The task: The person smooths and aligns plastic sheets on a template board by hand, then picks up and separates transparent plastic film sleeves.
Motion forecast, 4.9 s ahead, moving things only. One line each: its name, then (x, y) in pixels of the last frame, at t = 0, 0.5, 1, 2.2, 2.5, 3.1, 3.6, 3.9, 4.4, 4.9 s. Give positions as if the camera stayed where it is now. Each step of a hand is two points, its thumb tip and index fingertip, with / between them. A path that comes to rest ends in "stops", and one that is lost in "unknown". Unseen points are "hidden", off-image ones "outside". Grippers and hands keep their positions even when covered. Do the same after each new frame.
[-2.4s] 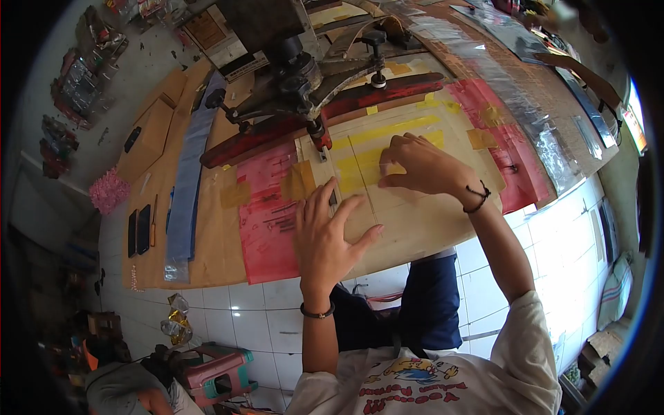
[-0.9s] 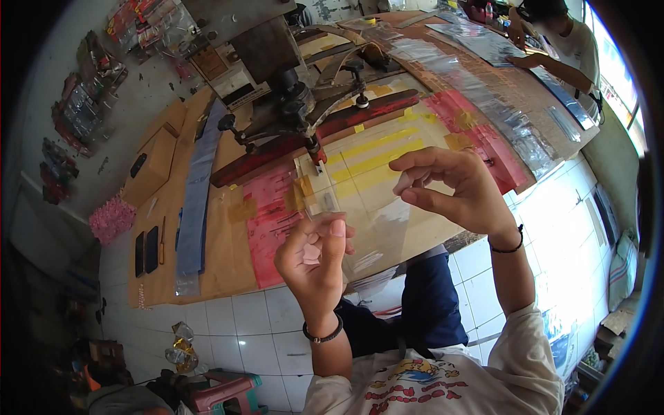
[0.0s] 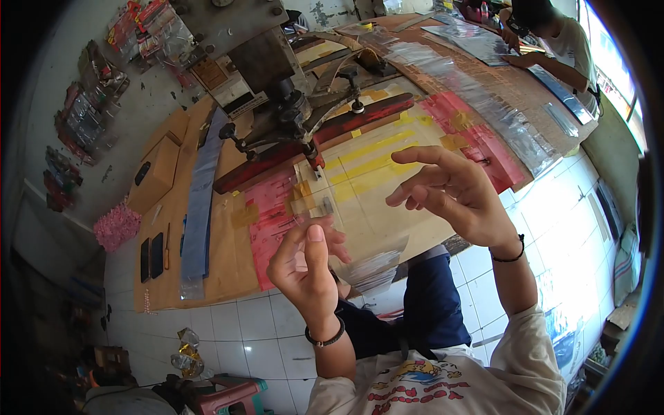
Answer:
clear plastic film sleeve: (373, 230) (372, 231) (370, 234) (247, 391) (287, 370) (349, 328) (388, 235) (397, 241) (398, 256) (385, 214)
narrow clear plastic offcut strip: hidden hidden hidden (364, 332) (367, 320) (587, 181) hidden hidden hidden hidden
left hand: (312, 229)/(325, 218) (303, 226)/(332, 225) (312, 219)/(326, 207) (158, 411)/(162, 406) outside (329, 339)/(329, 335) (370, 277)/(363, 254) (378, 236)/(360, 208) (386, 261)/(393, 252) (375, 264)/(375, 250)
right hand: (413, 197)/(393, 156) (403, 206)/(392, 154) (400, 199)/(389, 156) (394, 320)/(396, 318) (397, 303)/(394, 302) (578, 202)/(577, 190) (385, 222)/(384, 216) (396, 218)/(387, 213) (403, 215)/(399, 201) (390, 183)/(382, 163)

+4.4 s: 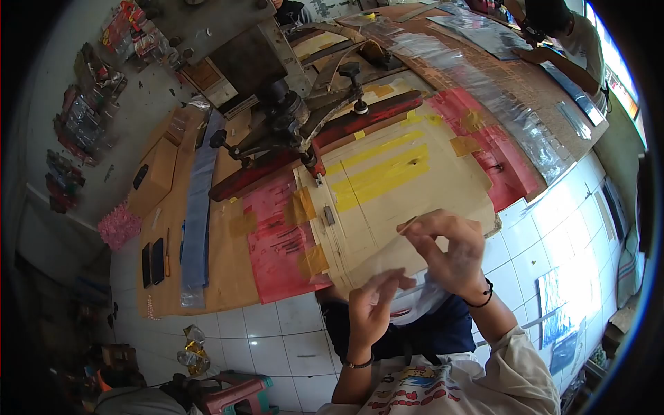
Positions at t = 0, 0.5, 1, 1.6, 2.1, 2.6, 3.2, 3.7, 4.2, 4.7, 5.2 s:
clear plastic film sleeve: (403, 278) (390, 228) (386, 231) (381, 207) (379, 213) (379, 215) (382, 211) stops
left hand: (390, 280)/(398, 269) (379, 281)/(379, 265) (373, 277)/(363, 264) (363, 219)/(338, 192) (364, 216)/(333, 187) (362, 215)/(338, 191) (358, 216)/(334, 193) (359, 221)/(339, 198) (352, 236)/(335, 211) (345, 233)/(335, 213) (372, 259)/(364, 236)
right hand: (410, 237)/(406, 225) (396, 199)/(388, 175) (389, 199)/(385, 191) (362, 190)/(352, 166) (359, 182)/(349, 160) (356, 178)/(348, 159) (364, 192)/(355, 175) (364, 194)/(355, 176) (363, 197)/(355, 178) (363, 197)/(355, 178) (367, 201)/(360, 186)

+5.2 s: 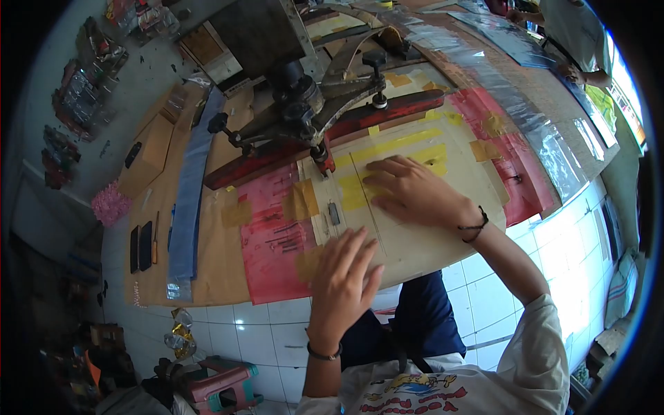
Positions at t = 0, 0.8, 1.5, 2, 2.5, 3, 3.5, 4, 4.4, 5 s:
left hand: (379, 267)/(373, 241) (375, 297)/(367, 268) (375, 296)/(367, 268) (375, 295)/(366, 267) (371, 294)/(365, 267) (372, 292)/(366, 267) (369, 276)/(364, 262) (365, 236)/(348, 208) (370, 236)/(348, 206) (372, 242)/(359, 216)
right hand: (378, 202)/(371, 184) (412, 234)/(414, 216) (414, 235)/(413, 217) (416, 234)/(414, 218) (417, 234)/(415, 218) (417, 233)/(415, 219) (408, 228)/(403, 207) (364, 199)/(356, 168) (365, 197)/(360, 168) (392, 216)/(383, 193)

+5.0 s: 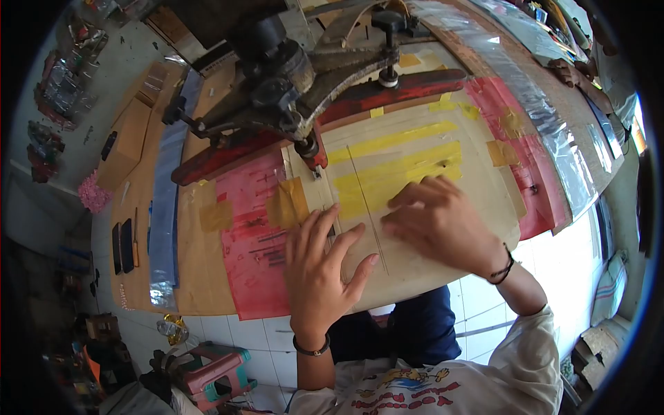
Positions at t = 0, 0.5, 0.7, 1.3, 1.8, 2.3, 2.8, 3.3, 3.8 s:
clear plastic film sleeve: (399, 213) (396, 222) (432, 252) (518, 309) (501, 323) (440, 286) (400, 225) (391, 229) (391, 215)
left hand: (373, 258)/(359, 227) (384, 270)/(365, 231) (409, 261)/(375, 204) (557, 329)/(529, 263) (448, 362)/(447, 296) (353, 276)/(377, 277) (351, 198)/(344, 175) (375, 236)/(357, 197) (380, 249)/(349, 197)
right hand: (397, 229)/(388, 200) (404, 200)/(407, 187) (466, 165)/(449, 164) unknown

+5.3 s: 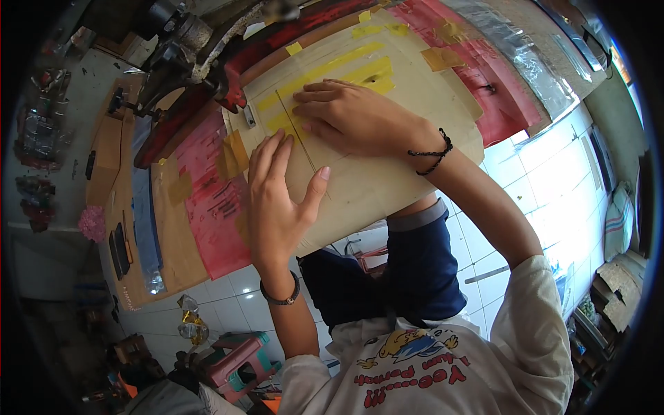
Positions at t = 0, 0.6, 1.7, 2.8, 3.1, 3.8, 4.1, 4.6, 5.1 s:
clear plastic film sleeve: (330, 154) (329, 152) (330, 152) (333, 145) (337, 141) stops
left hand: (327, 169)/(287, 139) (326, 171)/(287, 138) (334, 175)/(288, 133) (313, 197)/(289, 168) (313, 197)/(288, 168) (314, 198)/(288, 171) stops
right hand: (310, 127)/(298, 107) (287, 122)/(281, 93) (267, 117)/(269, 89) (327, 143)/(318, 114) (331, 140)/(325, 126) stops

